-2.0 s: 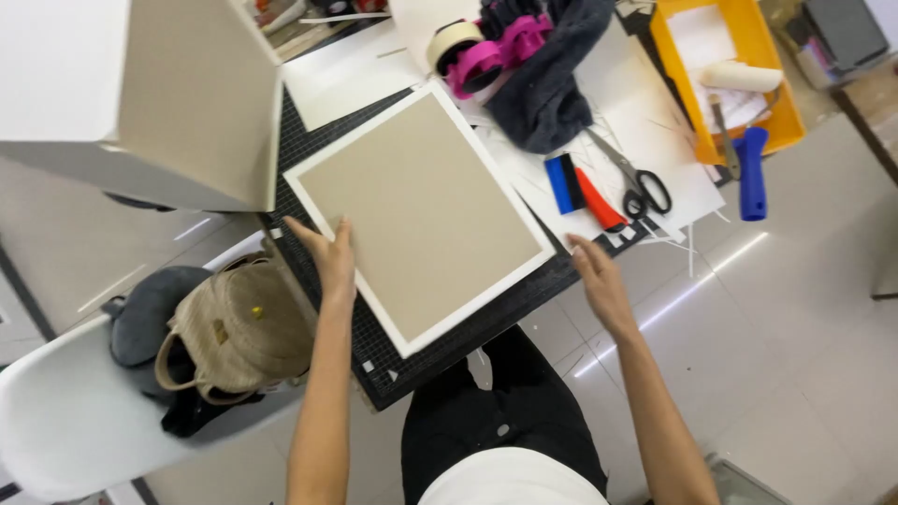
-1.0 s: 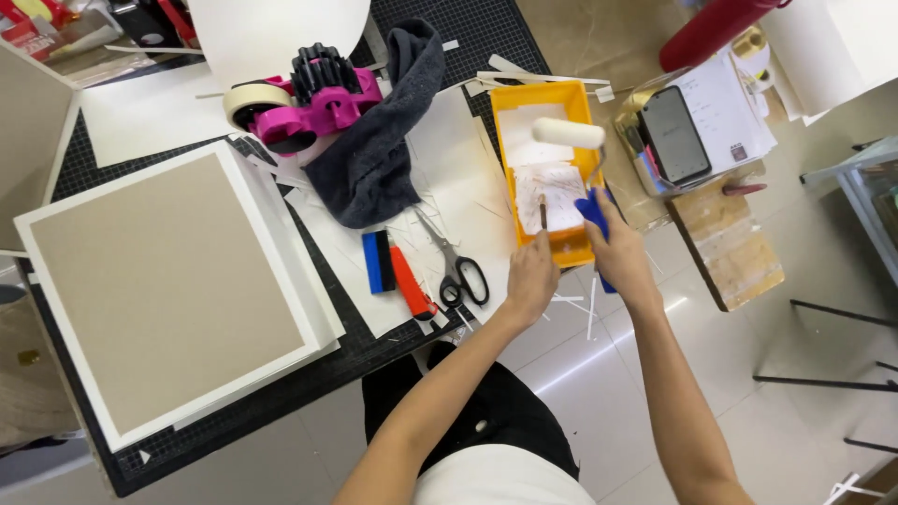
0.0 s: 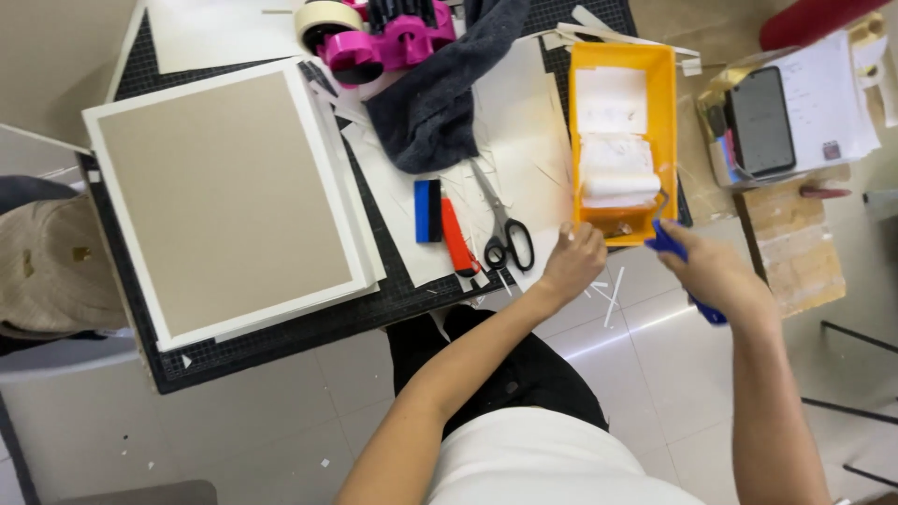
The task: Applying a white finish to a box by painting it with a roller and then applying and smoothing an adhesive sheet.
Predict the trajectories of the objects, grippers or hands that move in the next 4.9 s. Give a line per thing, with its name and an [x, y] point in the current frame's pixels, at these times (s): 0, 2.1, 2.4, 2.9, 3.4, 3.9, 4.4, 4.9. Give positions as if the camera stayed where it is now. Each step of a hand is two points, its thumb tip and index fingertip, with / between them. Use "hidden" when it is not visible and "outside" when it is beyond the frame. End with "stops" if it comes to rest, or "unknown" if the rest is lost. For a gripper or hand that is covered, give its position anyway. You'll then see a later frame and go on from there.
blue-handled paint roller: [659, 233] hidden [323, 299] [87, 190] [107, 123] [174, 220] [146, 233] [12, 215]
left hand: [591, 249]/[594, 249] [389, 243]/[391, 252] [170, 283]/[113, 253] [177, 300]/[107, 259] [176, 298]/[110, 252] [176, 296]/[113, 256] [186, 325]/[121, 281] [188, 331]/[130, 281]

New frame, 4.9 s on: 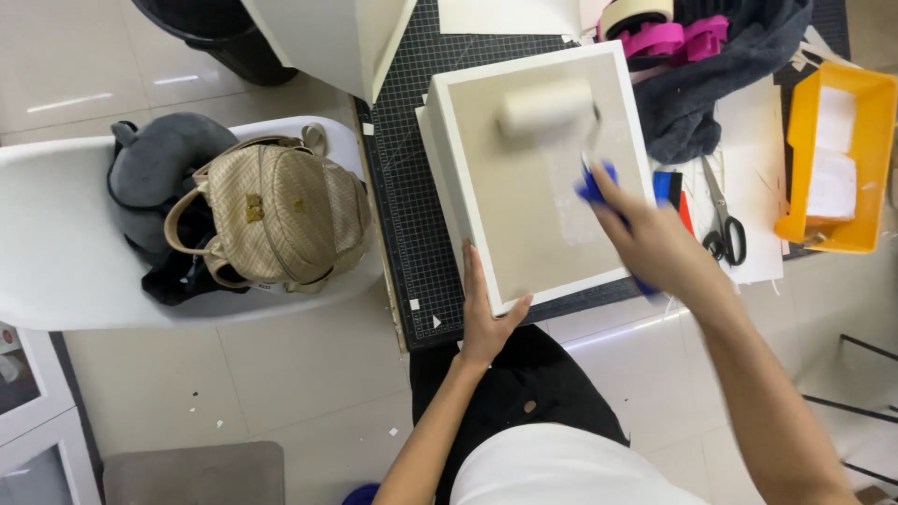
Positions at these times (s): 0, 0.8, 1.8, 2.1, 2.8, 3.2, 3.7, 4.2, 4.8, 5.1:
blue-handled paint roller: [589, 177] [537, 210] [565, 330] [567, 361] [571, 369] [543, 147] [643, 341] [630, 167] [660, 150] [677, 204]
left hand: [532, 297]/[469, 244] [528, 301]/[470, 249] [499, 307]/[463, 245] [497, 307]/[460, 246] [493, 309]/[459, 245] [496, 308]/[457, 245] stops
right hand: [579, 207]/[572, 158] [538, 246]/[529, 197] [573, 376]/[563, 329] [565, 411]/[569, 357] [567, 425]/[574, 373] [542, 169]/[542, 123] [660, 382]/[649, 335] [643, 193]/[642, 152] [680, 178]/[671, 143] [703, 231]/[692, 189]

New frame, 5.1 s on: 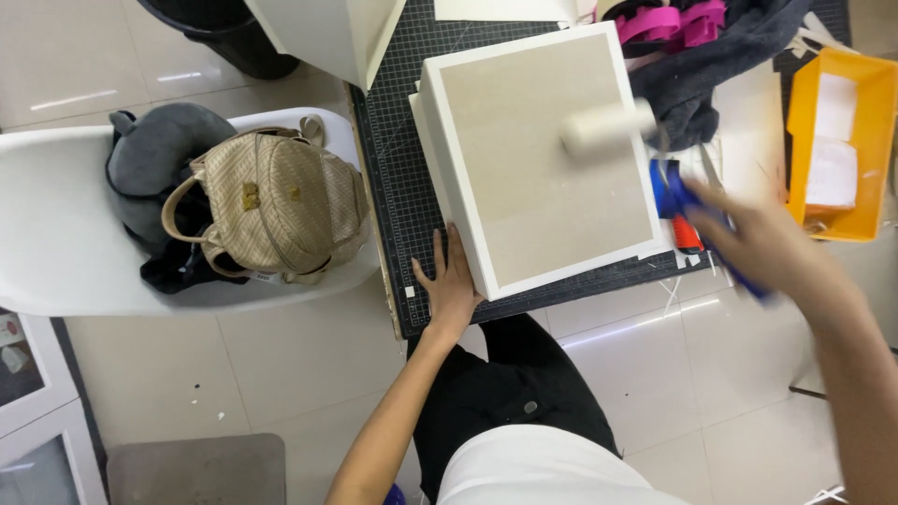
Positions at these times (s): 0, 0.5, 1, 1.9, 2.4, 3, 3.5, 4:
white-edged cardboard box: [539, 159] [533, 162] [545, 166] [543, 184] [531, 188] [524, 190] stops
blue-handled paint roller: [666, 185] [654, 99] [666, 205] [732, 197] [697, 205] [729, 201] [713, 198] [720, 194]
left hand: [495, 295]/[452, 232] [487, 297]/[452, 233] [492, 294]/[461, 237] [506, 294]/[474, 238] [508, 292]/[472, 240] [502, 294]/[458, 241] stops
right hand: [692, 212]/[682, 170] [678, 138]/[666, 81] [737, 206]/[681, 207] [805, 208]/[742, 195] [781, 214]/[726, 205] [800, 210]/[750, 203] [794, 205]/[745, 199] [796, 201]/[748, 194]

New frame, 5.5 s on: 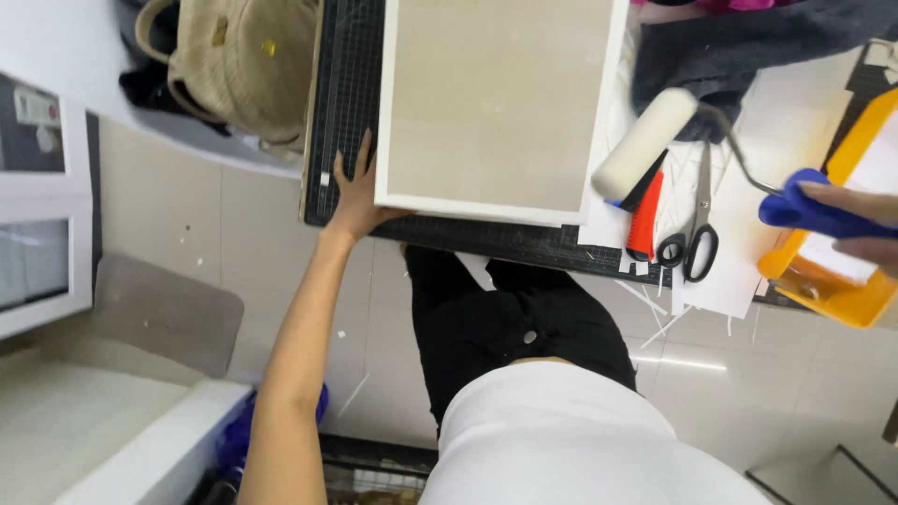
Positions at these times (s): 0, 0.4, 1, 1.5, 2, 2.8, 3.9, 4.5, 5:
white-edged cardboard box: [495, 101] [498, 85] [511, 89] [510, 92] [515, 100] [513, 89] [504, 87] [480, 106] [449, 126]
blue-handled paint roller: [758, 189] [568, 290] outside [549, 284] outside [393, 25] [817, 273] [873, 253] [873, 253]
left hand: [421, 212]/[403, 145] [417, 206]/[389, 132] [406, 211]/[383, 130] [399, 219]/[383, 132] [402, 217]/[379, 128] [405, 213]/[375, 126] [406, 207]/[378, 127] unknown
right hand: [834, 252]/[796, 193] [569, 351]/[588, 296] outside [549, 339]/[573, 290] outside [370, 65]/[405, 29] [778, 280]/[827, 269] outside outside

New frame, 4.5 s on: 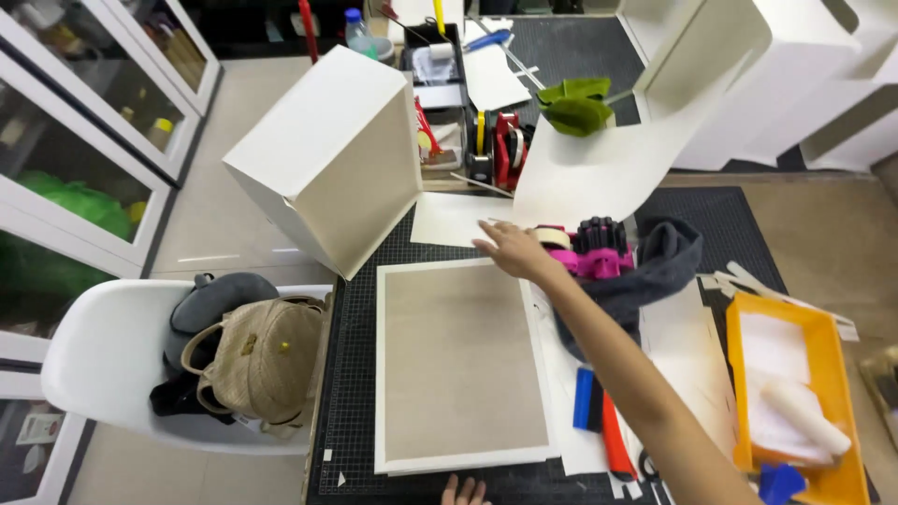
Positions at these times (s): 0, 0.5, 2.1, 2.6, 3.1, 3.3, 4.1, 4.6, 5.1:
white-edged cardboard box: [460, 365] [439, 387] [454, 345] stops
large white sheet: [617, 154] [617, 154] [615, 152] [673, 100] [792, 425] outside outside outside [364, 362]
right hand: [478, 239]/[481, 222] [504, 295]/[514, 284] [622, 179]/[659, 191] [704, 139]/[721, 120] unknown

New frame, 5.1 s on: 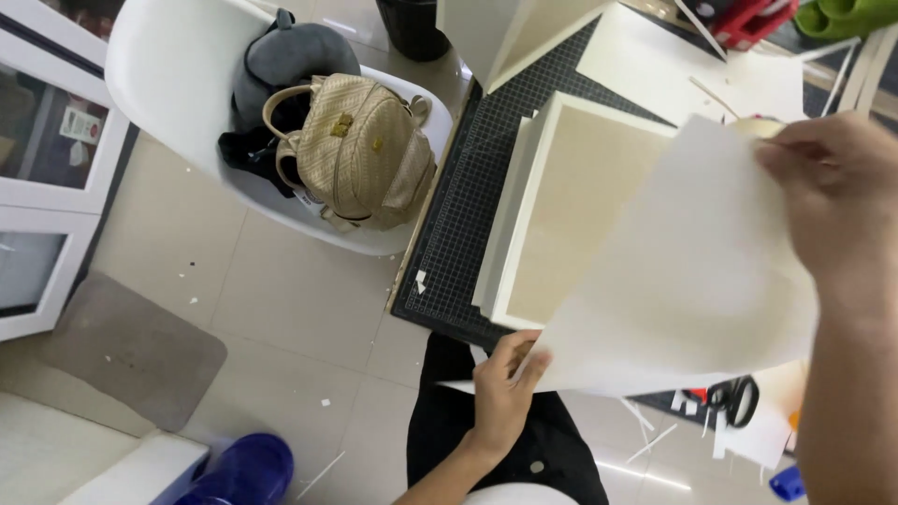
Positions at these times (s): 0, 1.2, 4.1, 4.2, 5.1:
large white sheet: [688, 281] [614, 218] [600, 226] [602, 227] [649, 243]
left hand: [548, 358]/[542, 338] [514, 322]/[502, 315] [501, 325]/[495, 319] [500, 324]/[485, 311] [602, 180]/[601, 138]
right hand: [760, 152]/[774, 145] [570, 98]/[580, 94] unknown

